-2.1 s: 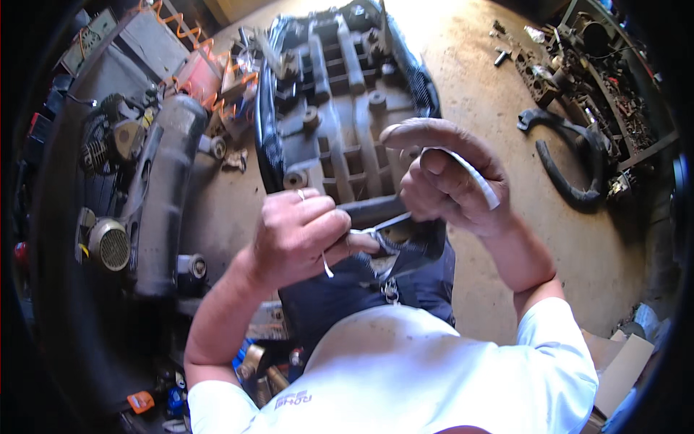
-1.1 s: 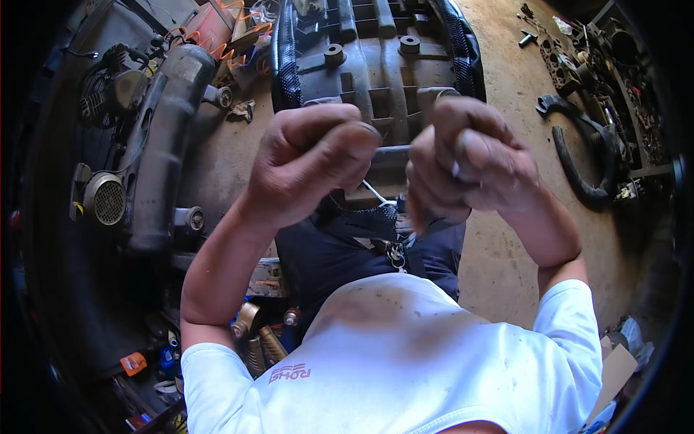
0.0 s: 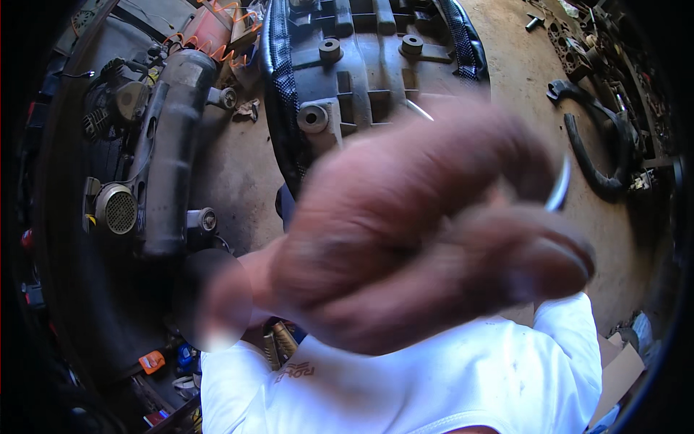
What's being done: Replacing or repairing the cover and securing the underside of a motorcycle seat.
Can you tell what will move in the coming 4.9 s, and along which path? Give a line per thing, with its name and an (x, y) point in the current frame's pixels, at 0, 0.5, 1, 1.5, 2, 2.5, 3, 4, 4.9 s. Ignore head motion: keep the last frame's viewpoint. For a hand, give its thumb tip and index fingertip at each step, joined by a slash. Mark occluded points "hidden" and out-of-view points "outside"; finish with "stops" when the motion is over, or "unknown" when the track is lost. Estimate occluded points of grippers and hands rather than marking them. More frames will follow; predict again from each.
white drawstring cord: (557, 190) (501, 170) (404, 156) (342, 169) (356, 171) (382, 219) (387, 224) (388, 226) (383, 226)
left hand: (530, 110)/(489, 149) (422, 210)/(425, 206) (403, 198)/(399, 200) (396, 206)/(394, 201) (385, 203)/(398, 194) (377, 221)/(384, 209) (370, 188)/(376, 173) (373, 184)/(370, 181) (348, 214)/(341, 204)
right hand: (402, 209)/(427, 219) (438, 181)/(435, 208) (463, 151)/(467, 190) (371, 174)/(346, 137) (433, 197)/(423, 175) (401, 206)/(398, 198) (403, 206)/(406, 198) (395, 177)/(385, 167) (423, 191)/(430, 183)

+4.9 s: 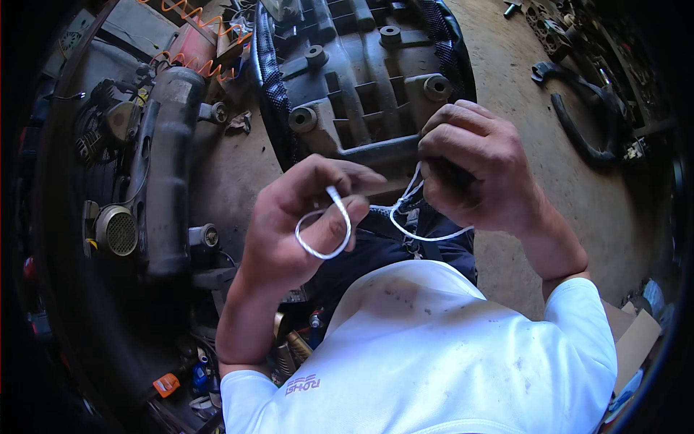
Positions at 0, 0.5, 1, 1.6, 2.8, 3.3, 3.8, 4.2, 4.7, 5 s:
motorcycle seat with black cover: (362, 78) (362, 78) (362, 78) (362, 78) (362, 78) (354, 57) (344, 42) (332, 44) (322, 19) (327, 20)
white drawstring cord: (396, 206) (395, 197) (393, 206) (397, 217) (377, 239) stops
left hand: (358, 202)/(349, 194) (387, 171)/(388, 170) (397, 188)/(404, 191) (385, 212)/(391, 196) (223, 173)/(208, 145) (260, 119)/(258, 98) (289, 68)/(280, 52) (251, 63)/(245, 77) outside (375, 8)/outside
right hand: (427, 173)/(432, 162) (402, 167)/(405, 161) (405, 177)/(388, 153) (425, 213)/(429, 197) (497, 84)/(496, 64) (453, 17)/(416, 31) (407, 3)/(401, 11) outside outside outside

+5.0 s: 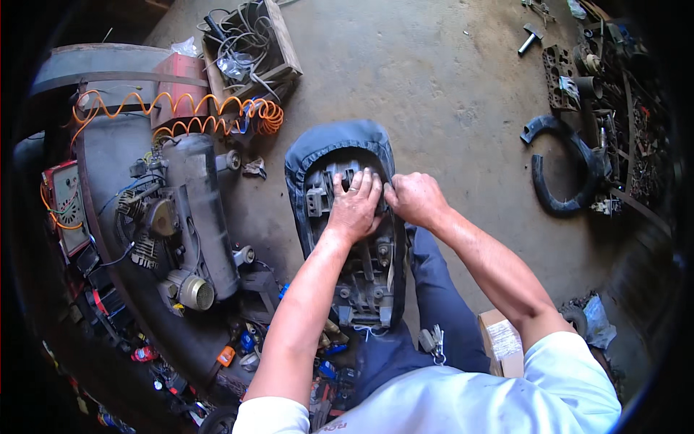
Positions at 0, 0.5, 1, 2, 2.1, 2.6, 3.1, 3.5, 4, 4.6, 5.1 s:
motorcycle seat with black cover: (347, 228) (351, 226) (348, 220) (349, 215) (349, 216) (347, 218) (348, 222) (350, 227) (348, 230) (346, 214) (350, 206)
left hand: (380, 216)/(377, 178) (371, 200)/(366, 165) (304, 152)/(308, 138) (317, 170)/(325, 154) (316, 173)/(325, 156) (316, 174)/(324, 157) (314, 175)/(327, 153) (317, 179)/(331, 156) (318, 171)/(329, 157) (356, 172)/(342, 151) (388, 180)/(350, 155)
right hand: (388, 185)/(402, 191) (392, 153)/(398, 139) (371, 155)/(367, 149) (366, 173)/(367, 169) (365, 178)/(366, 173) (365, 173)/(364, 167) (362, 169)/(361, 164) (358, 163)/(353, 157) (357, 155)/(349, 141) (369, 186)/(371, 147) (377, 205)/(385, 161)

